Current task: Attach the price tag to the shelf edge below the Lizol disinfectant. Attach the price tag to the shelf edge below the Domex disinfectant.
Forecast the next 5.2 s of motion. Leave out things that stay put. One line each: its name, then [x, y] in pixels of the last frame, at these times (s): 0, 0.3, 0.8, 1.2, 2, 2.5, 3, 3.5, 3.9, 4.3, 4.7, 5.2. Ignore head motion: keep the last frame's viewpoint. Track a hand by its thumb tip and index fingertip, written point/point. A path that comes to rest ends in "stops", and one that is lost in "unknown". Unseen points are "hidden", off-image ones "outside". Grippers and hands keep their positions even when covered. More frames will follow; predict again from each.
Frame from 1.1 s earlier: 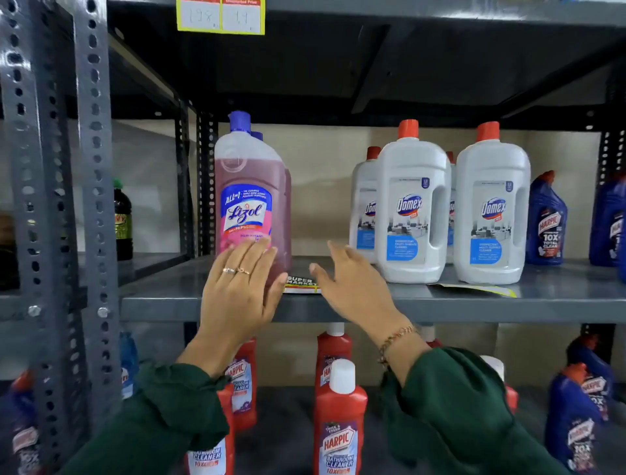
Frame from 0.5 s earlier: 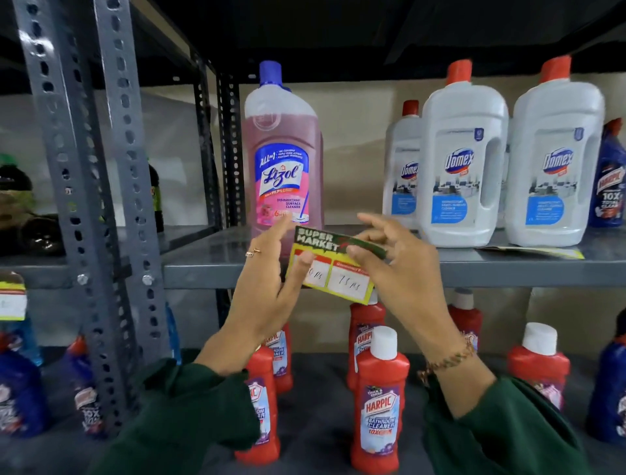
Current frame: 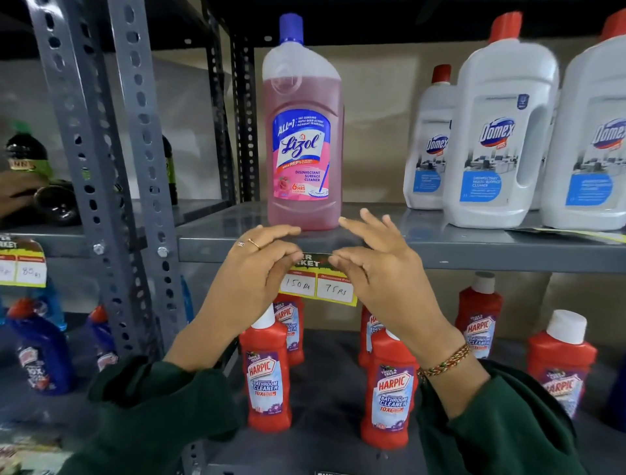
yellow price tag (200/160 Rs): [579, 234] [579, 234] [579, 234] [579, 234] [579, 234] [531, 233] [583, 273] [562, 290] [560, 274] [553, 274] [548, 274] [537, 275]
left hand: [295, 252]/[296, 255] [301, 259]/[295, 258] [300, 241]/[293, 242] [308, 233]/[303, 218] [298, 198]/[298, 171] [506, 251]/[485, 240] [563, 240]/[544, 241] [545, 262]/[535, 265] [548, 242]/[537, 252] [550, 246]/[534, 233] [549, 240]/[537, 237] [501, 240]/[526, 201]
right hand: [336, 261]/[335, 263] [329, 264]/[340, 271] [329, 244]/[344, 252] [325, 243]/[354, 239] [457, 203]/[445, 188] [550, 222]/[557, 233] [595, 252]/[591, 232] [591, 268]/[603, 271] [592, 251]/[603, 260] [586, 246]/[595, 233] [584, 243]/[588, 241] outside/[612, 226]

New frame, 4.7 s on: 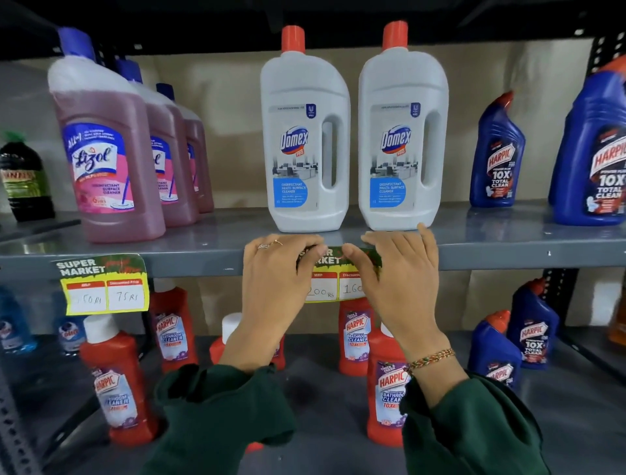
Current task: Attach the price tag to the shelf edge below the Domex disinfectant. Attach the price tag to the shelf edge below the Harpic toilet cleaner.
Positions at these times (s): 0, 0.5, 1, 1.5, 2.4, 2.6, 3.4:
left hand: [320, 243]/[321, 240] [283, 245]/[303, 206] [608, 230]/[584, 220] [619, 240]/[599, 233] outside outside outside
right hand: [351, 245]/[370, 241] [393, 247]/[385, 227] outside outside outside outside outside

